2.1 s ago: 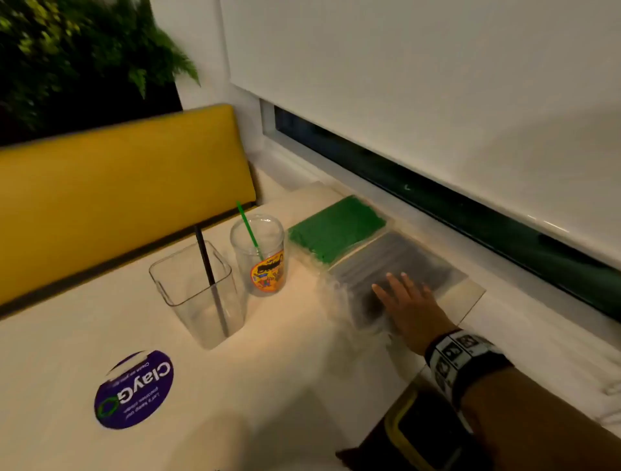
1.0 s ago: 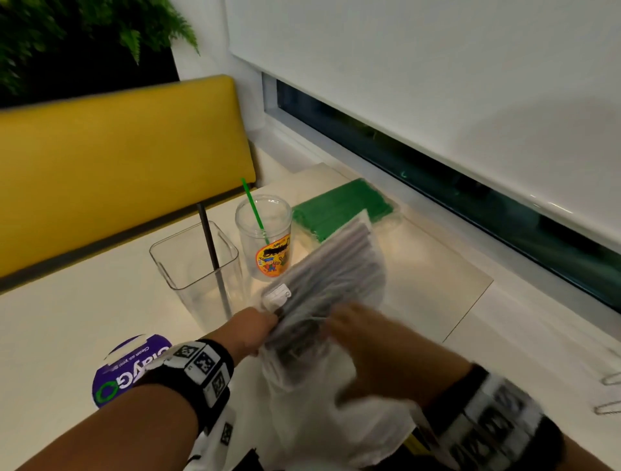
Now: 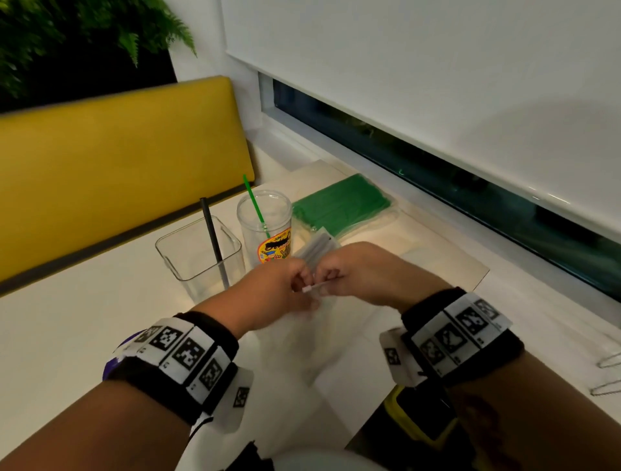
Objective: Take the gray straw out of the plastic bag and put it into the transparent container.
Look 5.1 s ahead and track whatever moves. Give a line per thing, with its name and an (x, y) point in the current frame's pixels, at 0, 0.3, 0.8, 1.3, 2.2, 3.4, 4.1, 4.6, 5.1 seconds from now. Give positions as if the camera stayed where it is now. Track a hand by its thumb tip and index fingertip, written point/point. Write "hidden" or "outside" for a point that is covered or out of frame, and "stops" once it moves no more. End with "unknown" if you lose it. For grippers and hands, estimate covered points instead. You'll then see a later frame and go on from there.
translucent plastic bag for gray straws: (309, 320) (306, 330) (317, 321) (315, 324) (323, 330) (334, 306) (338, 290) (354, 279) (346, 279)
left hand: (317, 303)/(310, 288) (321, 313)/(297, 293) (309, 270)/(290, 286) (328, 293)/(320, 285) (316, 238)/(319, 260) (298, 314)/(295, 231) (305, 275)/(314, 269) (297, 291)/(318, 282) (291, 348)/(297, 270)
right hand: (316, 293)/(320, 289) (310, 289)/(304, 280) (342, 257)/(342, 262) (332, 273)/(328, 269) (336, 277)/(349, 269) (350, 257)/(338, 239) (323, 314)/(321, 276) (324, 314)/(315, 304) (317, 330)/(312, 313)

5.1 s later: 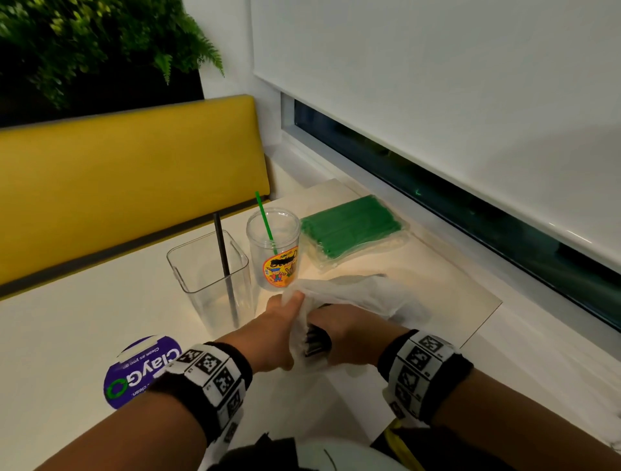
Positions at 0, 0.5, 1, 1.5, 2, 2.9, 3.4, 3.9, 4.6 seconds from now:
translucent plastic bag for gray straws: (349, 303) (315, 333) (316, 345) (287, 373) (287, 373) (361, 323) (365, 324) (355, 322) (327, 329)
bunch of wrapped gray straws: (318, 338) (318, 310) (320, 198) (240, 200) (210, 269) (214, 262) stops
bunch of wrapped gray straws: hidden hidden hidden hidden hidden hidden hidden (323, 354) (340, 197)
left hand: (289, 368)/(302, 289) (259, 363)/(294, 301) (298, 317)/(291, 314) (168, 269)/(181, 244) (170, 263)/(180, 244) (346, 357)/(334, 324) (316, 330)/(327, 301) (292, 373)/(309, 296) (287, 295)/(299, 282)
right hand: (317, 352)/(313, 334) (310, 327)/(319, 309) (275, 155)/(289, 135) (221, 152)/(237, 150) (199, 264)/(188, 219) (324, 360)/(316, 351) (328, 346)/(329, 334) (323, 361)/(309, 335) (317, 170)/(319, 167)

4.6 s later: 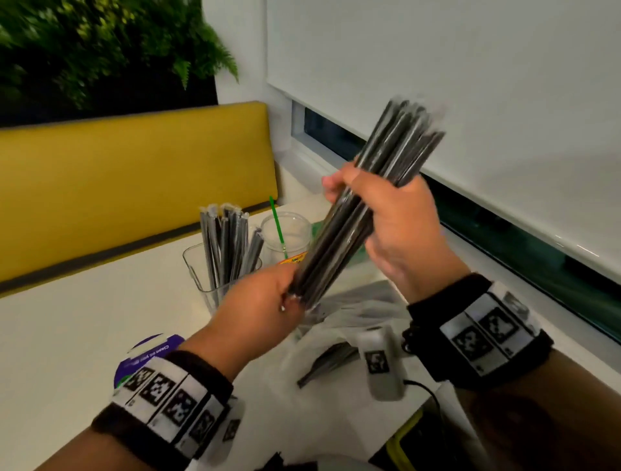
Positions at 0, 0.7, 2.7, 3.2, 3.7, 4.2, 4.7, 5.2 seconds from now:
translucent plastic bag for gray straws: (340, 332) (340, 332) (372, 314) (367, 315) (373, 328) (362, 358) (299, 368) (299, 368)
bunch of wrapped gray straws: (359, 204) (235, 236) hidden hidden hidden hidden hidden hidden
bunch of wrapped gray straws: hidden hidden hidden (326, 341) (327, 345) (322, 326) (357, 131) (231, 200)
left hand: (301, 297)/(313, 285) (189, 264)/(192, 240) (329, 326)/(327, 294) (320, 314)/(321, 307) (305, 320)/(315, 307) (319, 342)/(319, 322) (257, 240)/(180, 192) (247, 276)/(171, 222)
right hand: (339, 177)/(340, 175) (197, 244)/(249, 177) unknown

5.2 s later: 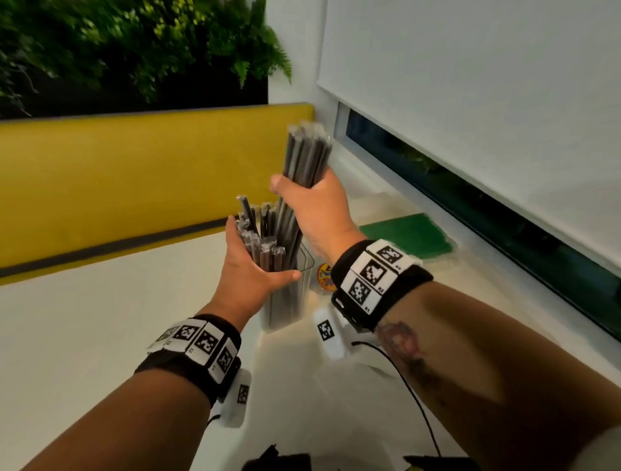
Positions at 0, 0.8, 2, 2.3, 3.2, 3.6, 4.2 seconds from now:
translucent plastic bag for gray straws: (349, 369) (349, 369) (417, 331) (415, 334) (364, 371) stops
bunch of wrapped gray straws: hidden hidden hidden (367, 343) (419, 207) (331, 186) (298, 230)
left hand: (301, 273)/(234, 214) (327, 272)/(266, 211) (360, 343)/(352, 311) (345, 333)/(354, 305) (357, 306)/(360, 272) (302, 273)/(219, 220) (301, 275)/(263, 224)
right hand: (271, 178)/(283, 173) (330, 198)/(316, 190) (382, 351)/(379, 332) (374, 336)/(371, 326) (396, 172)/(406, 165) (310, 155)/(324, 148) (282, 201)/(328, 145)

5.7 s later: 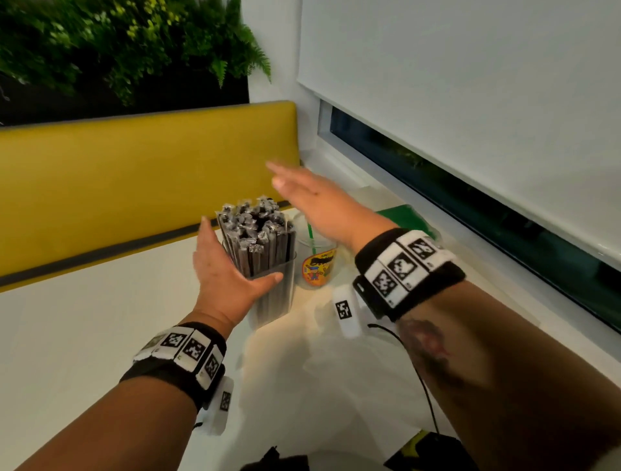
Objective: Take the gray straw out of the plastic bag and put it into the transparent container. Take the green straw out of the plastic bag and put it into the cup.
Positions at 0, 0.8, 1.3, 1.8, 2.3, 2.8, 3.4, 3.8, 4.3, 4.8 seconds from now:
translucent plastic bag for gray straws: (354, 364) (430, 328) (398, 327) (396, 325) (378, 346) (349, 355) (349, 355) (349, 355) (349, 355) (379, 336)
bunch of wrapped gray straws: hidden hidden (356, 355) (364, 333) (388, 274) (322, 167) (278, 222) hidden hidden hidden
left hand: (280, 271)/(209, 219) (387, 316)/(386, 302) (363, 339)/(368, 295) (333, 316)/(334, 309) (326, 317)/(323, 294) (298, 247)/(201, 202) (280, 264)/(208, 212) (281, 262)/(213, 211) (280, 259)/(203, 213) (393, 352)/(360, 310)
right hand: (274, 183)/(265, 167) (386, 338)/(382, 328) (370, 366)/(355, 350) (373, 335)/(366, 316) (360, 287)/(352, 274) (293, 161)/(297, 155) (252, 220)/(262, 207) (235, 187)/(235, 152) (256, 178)/(259, 155) (397, 346)/(404, 317)

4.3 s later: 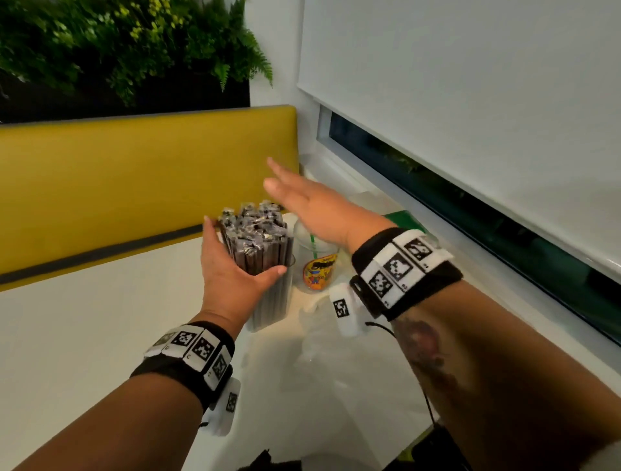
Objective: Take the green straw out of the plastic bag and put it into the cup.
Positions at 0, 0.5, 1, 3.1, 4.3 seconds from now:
translucent plastic bag for gray straws: (357, 364) (381, 340) (442, 364) (447, 345) (446, 333)
left hand: (284, 263)/(208, 216) (395, 356)/(361, 315) (408, 394)/(432, 321) (455, 368)/(455, 316) (437, 289)/(431, 296)
right hand: (265, 183)/(267, 160) (398, 351)/(404, 322) (466, 330)/(491, 323) (415, 398)/(411, 368) (441, 330)/(442, 306)

